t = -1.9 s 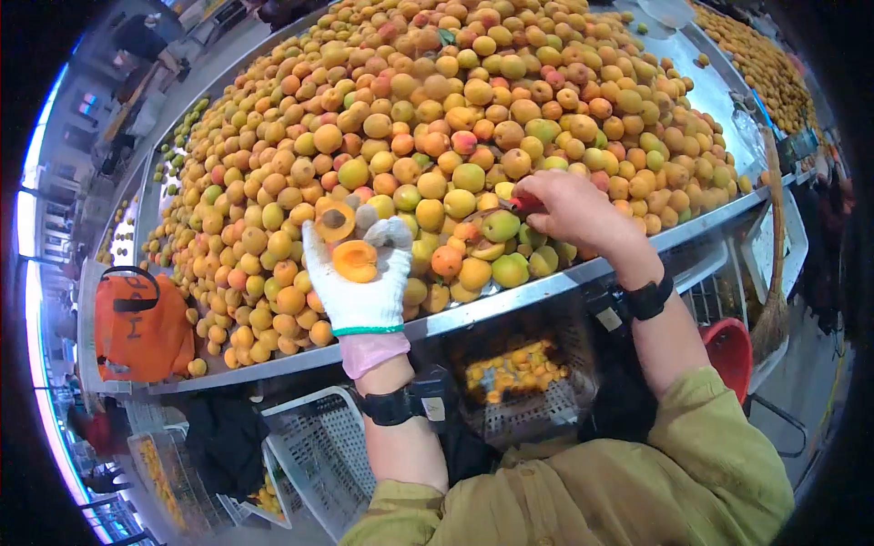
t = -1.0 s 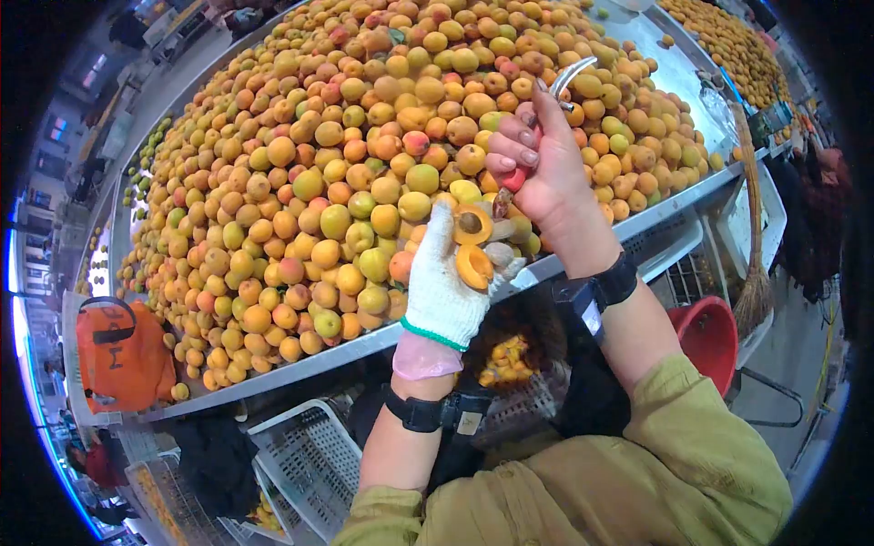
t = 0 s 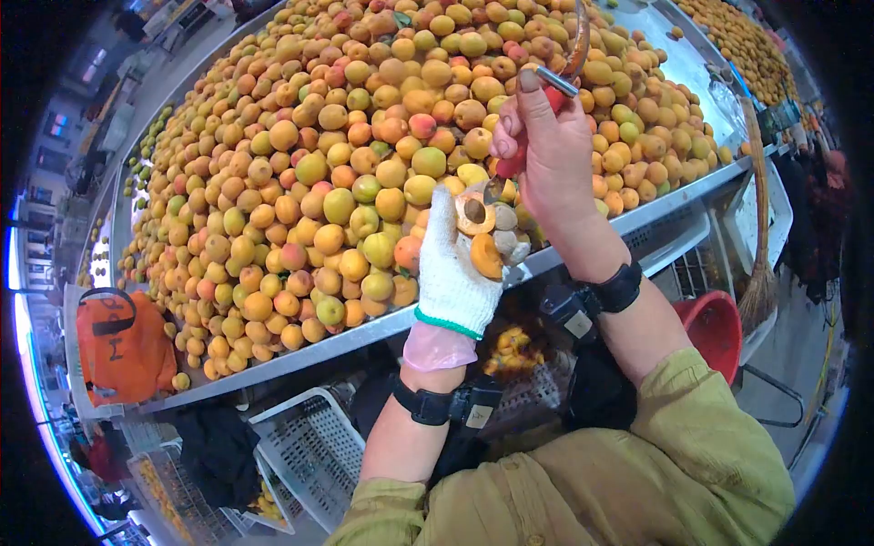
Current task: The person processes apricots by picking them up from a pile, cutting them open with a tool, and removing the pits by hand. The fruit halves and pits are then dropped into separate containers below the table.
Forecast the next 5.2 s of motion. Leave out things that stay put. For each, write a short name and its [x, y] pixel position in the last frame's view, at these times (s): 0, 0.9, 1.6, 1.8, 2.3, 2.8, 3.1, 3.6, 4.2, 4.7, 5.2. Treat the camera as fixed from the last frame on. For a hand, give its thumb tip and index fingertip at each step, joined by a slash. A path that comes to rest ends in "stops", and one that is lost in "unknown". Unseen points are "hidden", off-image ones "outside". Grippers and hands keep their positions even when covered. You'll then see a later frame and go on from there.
red-handled curved knife: [553, 96] [504, 110] [502, 108] [504, 109] [566, 85] [446, 173] [464, 149] [501, 124] [489, 134] [457, 151] [440, 186]
halved orange apricot: [479, 233] [489, 241] [484, 245] [490, 237] [465, 236] [394, 219] [371, 191] [350, 213] [470, 296] hidden hidden
reddish-orange apricot: [408, 253] [408, 253] [408, 253] [408, 253] [408, 253] [408, 253] [408, 253] [408, 253] [411, 251] [412, 250] [353, 207]
left hand: [437, 193]/[485, 188] [478, 209]/[475, 193] [465, 204]/[492, 205] [479, 207]/[482, 201] [433, 191]/[469, 196] [381, 205]/[373, 186] [376, 179]/[357, 164] [330, 181]/[332, 165] [471, 260]/[503, 253] [423, 268]/[402, 234] [323, 228]/[340, 187]
right hand: [526, 77]/[511, 66] [462, 110]/[478, 121] [468, 101]/[474, 128] [483, 96]/[486, 133] [546, 65]/[527, 97] [432, 198]/[447, 181] [441, 166]/[459, 158] [472, 137]/[493, 132] [456, 149]/[474, 148] [436, 169]/[447, 145] [416, 205]/[441, 203]

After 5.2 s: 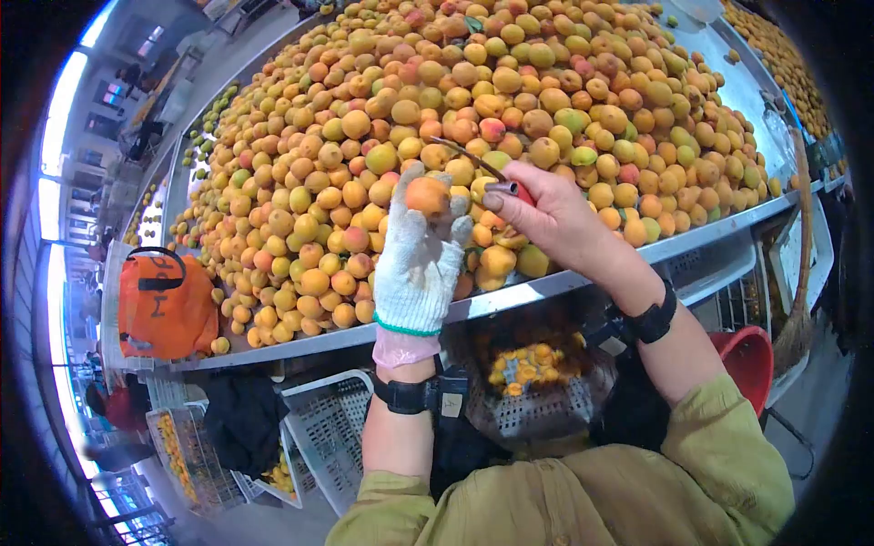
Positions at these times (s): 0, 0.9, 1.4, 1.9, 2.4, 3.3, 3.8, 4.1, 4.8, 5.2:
red-handled curved knife: [509, 187] [492, 215] [493, 222] [486, 228] [482, 226] [478, 254] [483, 252] [478, 246] [490, 227] [488, 235]
reddish-orange apricot: [427, 197] [397, 203] [403, 208] [411, 211] [431, 199] [411, 227] [388, 243] [408, 228] [425, 204] [437, 199]
left hand: [398, 213]/[415, 178] [414, 216]/[378, 179] [430, 221]/[392, 187] [435, 221]/[402, 190] [405, 212]/[443, 189] [368, 218]/[412, 194] [332, 225]/[379, 210] [346, 223]/[393, 201] [421, 229]/[415, 193] [443, 219]/[431, 190]
right hand: [486, 203]/[508, 204] [473, 231]/[502, 223] [472, 240]/[507, 231] [462, 245]/[493, 238] [460, 241]/[481, 226] [445, 280]/[454, 228] [459, 272]/[489, 259] [454, 264]/[480, 264] [464, 241]/[484, 243] [462, 243]/[477, 242]

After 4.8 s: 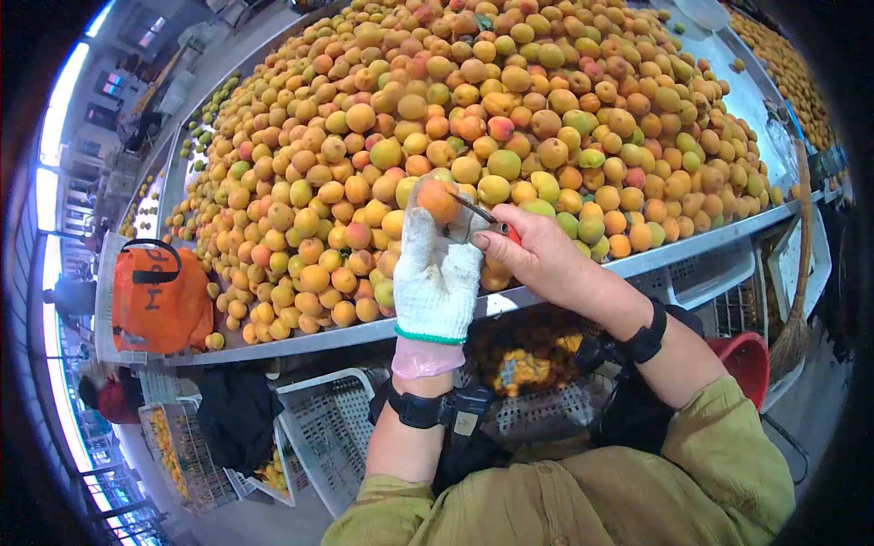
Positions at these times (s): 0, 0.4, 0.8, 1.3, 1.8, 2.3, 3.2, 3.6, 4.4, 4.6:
red-handled curved knife: [501, 227] [499, 235] [497, 231] [495, 235] [538, 221] [541, 195] [542, 188] [716, 148] [754, 243] [589, 141]
reddish-orange apricot: [437, 201] [449, 196] [461, 195] [454, 195] [420, 191] [503, 209] [493, 199] [676, 130] hidden hidden
left hand: [432, 226]/[425, 189] [455, 217]/[442, 186] [461, 210]/[453, 190] [445, 212]/[463, 193] [403, 206]/[414, 184] [524, 238]/[479, 186] [501, 221]/[468, 181] [386, 209]/[416, 183] [296, 252]/[319, 230] [320, 237]/[343, 222]
right hand: [475, 241]/[494, 243] [474, 242]/[487, 241] [478, 242]/[494, 234] [479, 247]/[502, 233] [506, 232]/[517, 214] [512, 215]/[502, 200] [515, 193]/[508, 202] [701, 124]/[689, 155] [734, 251]/[740, 234] [566, 156]/[589, 156]

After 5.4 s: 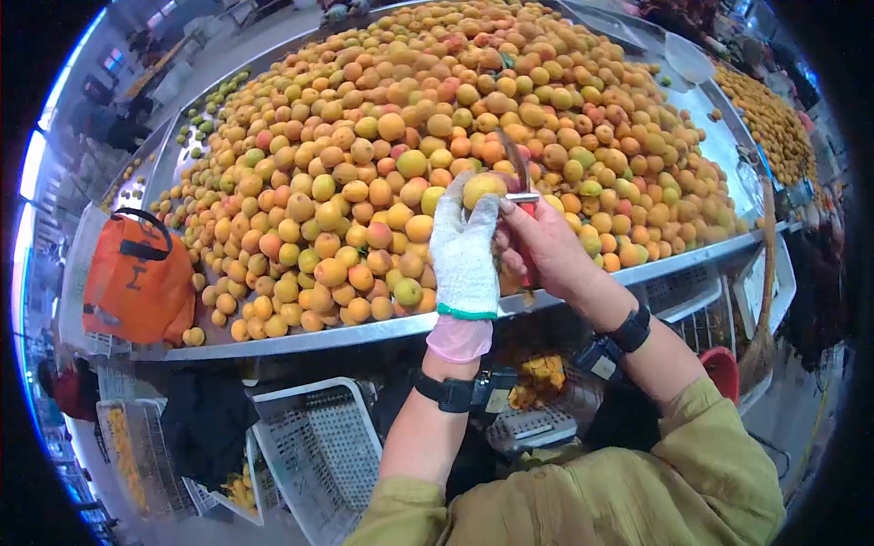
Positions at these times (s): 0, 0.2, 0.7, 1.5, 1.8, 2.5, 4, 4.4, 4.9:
red-handled curved knife: [526, 203] [540, 207] [567, 216] [545, 228] [547, 235] [531, 233] [527, 250] [523, 250] [586, 184]
yellow apricot: [483, 191] [462, 183] [492, 201] [478, 211] [488, 214] [502, 213] [487, 233] [481, 230] [454, 216]
left hand: [493, 199]/[473, 179] [481, 190]/[449, 166] [517, 222]/[481, 176] [490, 224]/[464, 186] [507, 225]/[482, 191] [480, 213]/[503, 204] [505, 243]/[482, 208] [504, 236]/[479, 210] [430, 205]/[448, 193]
right hand: [506, 198]/[497, 200] [519, 216]/[515, 213] [544, 226]/[561, 224] [518, 243]/[534, 239] [520, 245]/[537, 238] [503, 245]/[513, 232] [506, 269]/[511, 250] [504, 267]/[511, 250] [563, 196]/[577, 180]

